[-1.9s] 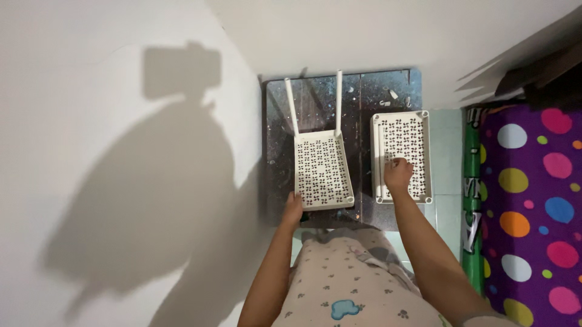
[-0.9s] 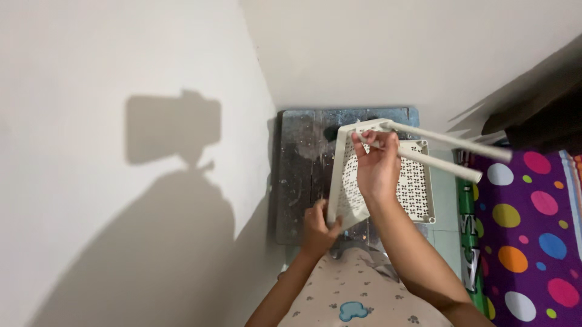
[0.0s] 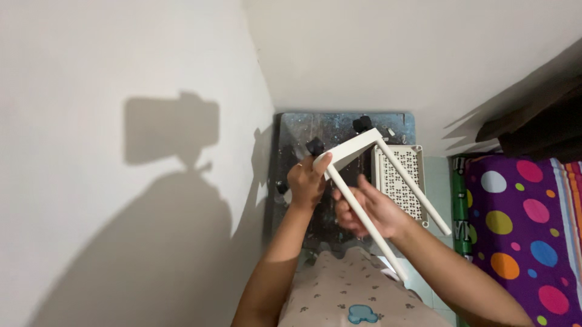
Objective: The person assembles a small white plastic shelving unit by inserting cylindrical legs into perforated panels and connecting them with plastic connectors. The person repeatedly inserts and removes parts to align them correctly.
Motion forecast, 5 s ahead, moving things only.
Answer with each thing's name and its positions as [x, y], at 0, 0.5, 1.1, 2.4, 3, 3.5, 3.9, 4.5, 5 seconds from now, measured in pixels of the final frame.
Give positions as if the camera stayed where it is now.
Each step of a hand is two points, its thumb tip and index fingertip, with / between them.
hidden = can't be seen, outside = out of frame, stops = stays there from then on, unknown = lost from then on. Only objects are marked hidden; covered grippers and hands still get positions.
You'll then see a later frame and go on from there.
white perforated shelf tray: [338, 159] [325, 157] [327, 153] [326, 160] [331, 180] [319, 183] [318, 180] [332, 170] [331, 177]
white plastic rod: [366, 221] [345, 171] [342, 174] [387, 191] hidden hidden hidden [379, 180] [379, 180]
white plastic rod: [413, 186] [393, 160] [393, 171] [387, 148] [392, 224] [365, 181] [383, 234] [420, 185] [395, 180]
black caster wheel: [363, 124] [339, 120] [342, 119] [336, 119] [341, 135] [346, 153] [346, 153] [336, 141] [330, 135]
black caster wheel: [315, 146] [313, 142] [303, 138] [295, 138] [296, 155] [297, 171] [281, 170] [286, 167] [289, 166]
black caster wheel: [282, 187] [267, 196] [271, 189] hidden hidden [256, 197] hidden hidden hidden
left hand: [322, 164]/[329, 155] [316, 158]/[330, 145] [309, 154]/[316, 144] [303, 151]/[301, 139] [313, 174]/[297, 170] [302, 186]/[302, 184] [294, 182]/[283, 183] [316, 169]/[302, 165] [309, 174]/[289, 173]
right hand: [362, 177]/[341, 200] [346, 182]/[352, 186] [343, 182]/[352, 182] [393, 159]/[395, 162] [380, 164]/[365, 177] [363, 179]/[363, 185] [357, 177]/[349, 184] [408, 158]/[410, 157] [396, 151]/[402, 148]

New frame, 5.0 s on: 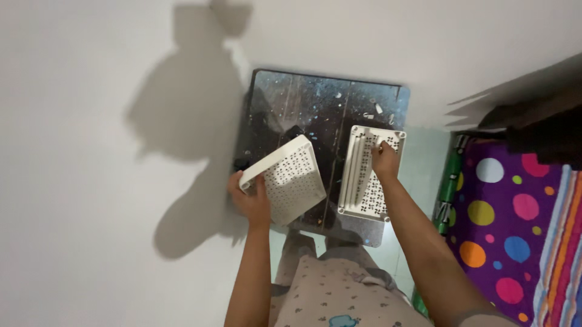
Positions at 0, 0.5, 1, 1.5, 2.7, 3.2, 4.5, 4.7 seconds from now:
white perforated shelf tray: [286, 182] [289, 187] [269, 193] [222, 231] [281, 169] [259, 184] [242, 174] [246, 175]
white plastic rod: [366, 177] [362, 178] [340, 186] stops
black caster wheel: [293, 133] [294, 126] [294, 119] [222, 205] [324, 240] hidden [325, 152] [317, 149]
black caster wheel: hidden hidden [310, 271] hidden hidden [310, 244] [272, 236] [279, 226]
black caster wheel: [240, 164] [249, 159] [260, 151] [274, 142] [248, 109] [233, 116] [253, 115] [250, 116]
left hand: [262, 176]/[240, 172] [262, 172]/[242, 166] [247, 133]/[239, 117] [243, 159]/[256, 131] [231, 154]/[230, 147] [237, 156]/[244, 151] [250, 164]/[256, 167] [251, 165]/[256, 168]
right hand: [374, 146]/[382, 144] [362, 150]/[369, 147] [289, 126]/[280, 113] [205, 214]/[215, 188] [315, 241]/[318, 229] [272, 209]/[275, 201] [320, 152]/[332, 149] [311, 144]/[326, 140]

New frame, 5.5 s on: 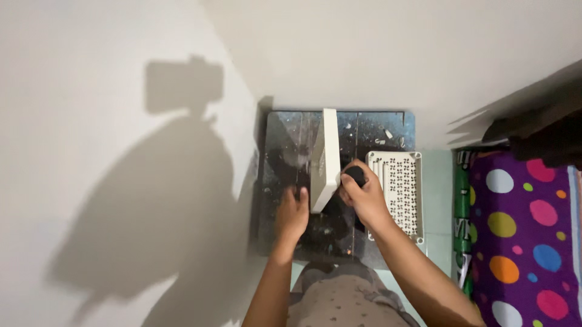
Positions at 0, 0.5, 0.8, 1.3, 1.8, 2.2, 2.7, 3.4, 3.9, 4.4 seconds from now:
white perforated shelf tray: [325, 161] [329, 183] [325, 177] [333, 191] [311, 157] [302, 164] [308, 165] [301, 170] [299, 165] [304, 177]
black caster wheel: [355, 176] [332, 195] [333, 196] [340, 195] [336, 201] [356, 207] [367, 170] [346, 131] stops
black caster wheel: hidden [339, 247] [325, 237] hidden hidden hidden hidden hidden hidden hidden
left hand: [304, 190]/[293, 188] [319, 169]/[326, 169] [316, 164]/[318, 158] [322, 172]/[325, 166] [324, 176]/[322, 174] [292, 164]/[295, 157] [304, 207]/[301, 204] [289, 216]/[291, 213] [295, 215]/[293, 203] [285, 267]/[271, 249]
right hand: [343, 173]/[345, 177] [323, 199]/[327, 184] [324, 205]/[336, 177] [333, 204]/[324, 194] [332, 186]/[330, 198] [349, 201]/[354, 191] [362, 173]/[365, 166] [347, 139]/[348, 126] [345, 150]/[345, 136] [397, 236]/[403, 212]

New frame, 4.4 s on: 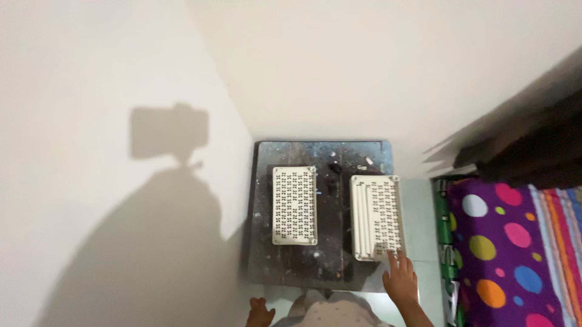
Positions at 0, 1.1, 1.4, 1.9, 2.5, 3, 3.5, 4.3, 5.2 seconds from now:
white perforated shelf tray: [295, 205] [295, 205] [295, 205] [295, 205] [299, 208] [302, 198] [315, 196] [303, 254] [311, 266]
black caster wheel: [335, 168] [335, 168] [335, 168] [335, 168] [347, 179] [349, 174] [367, 212] [331, 233] [329, 231]
left hand: [278, 303]/[265, 284] [286, 276]/[273, 247] [291, 283]/[281, 254] [295, 278]/[293, 268] [306, 260]/[306, 247] [311, 243]/[315, 239] [311, 212]/[307, 208] [309, 227]/[313, 228] [315, 228]/[313, 219]
right hand: [385, 273]/[389, 251] [377, 288]/[387, 265] [371, 289]/[381, 267] [374, 261]/[379, 251] [344, 180]/[350, 169] [346, 174]/[350, 164] [365, 214]/[368, 205] [326, 240]/[334, 226] [324, 238]/[330, 225]

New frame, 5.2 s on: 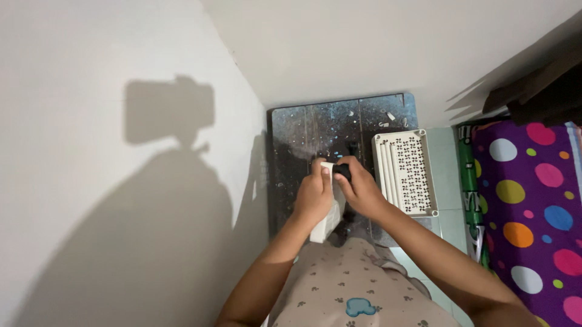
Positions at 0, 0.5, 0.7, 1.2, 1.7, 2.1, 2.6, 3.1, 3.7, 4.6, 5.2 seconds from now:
white perforated shelf tray: [328, 204] [321, 182] [319, 175] [307, 153] [317, 149] [320, 150] [320, 154] [321, 146] [319, 134] [320, 135] [320, 141]
black caster wheel: [353, 148] hidden hidden hidden [356, 143] [358, 142] [328, 167] [325, 165] [333, 166] [332, 163] [359, 154]
black caster wheel: [342, 171] [339, 149] [335, 140] [322, 130] [324, 125] [329, 129] [330, 127] [327, 118] [333, 108] stops
left hand: [326, 168]/[324, 160] [324, 143]/[324, 138] [319, 135]/[318, 135] [295, 157]/[296, 156] [303, 148]/[308, 151] [310, 149]/[313, 151] [312, 152]/[315, 153] [308, 148]/[315, 146] [317, 140]/[324, 144] [314, 138]/[319, 141] [313, 145]/[320, 147]
right hand: [336, 176]/[341, 162] [333, 153]/[337, 139] [329, 147]/[334, 131] [338, 115]/[338, 105] [360, 146]/[353, 140] [358, 139]/[357, 135] [327, 168]/[326, 160] [324, 170]/[322, 157] [328, 166]/[329, 157] [331, 168]/[334, 150] [356, 154]/[355, 145]

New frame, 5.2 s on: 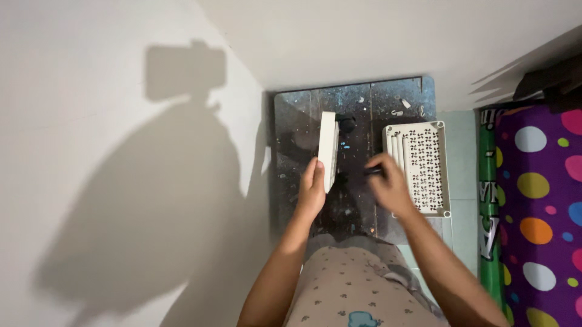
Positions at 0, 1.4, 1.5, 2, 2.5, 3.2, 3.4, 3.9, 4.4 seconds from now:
white perforated shelf tray: [328, 151] [335, 186] [335, 187] [339, 192] [347, 194] [322, 158] [328, 156] [340, 143] [338, 158]
black caster wheel: [374, 171] [362, 158] [364, 162] [355, 168] [366, 161] [363, 187] [355, 192] [350, 181] [342, 187]
left hand: [321, 163]/[328, 163] [344, 152]/[345, 149] [344, 152]/[346, 149] [339, 161]/[343, 159] [332, 157]/[332, 154] [288, 117]/[293, 114] [297, 112]/[308, 109] [309, 137]/[323, 115] [307, 145]/[330, 130]
right hand: [372, 174]/[370, 164] [353, 161]/[351, 156] [351, 162]/[350, 155] [346, 174]/[349, 160] [363, 158]/[365, 156] [353, 196]/[355, 179] [346, 199]/[349, 184] [341, 185]/[347, 171] [343, 195]/[347, 187]

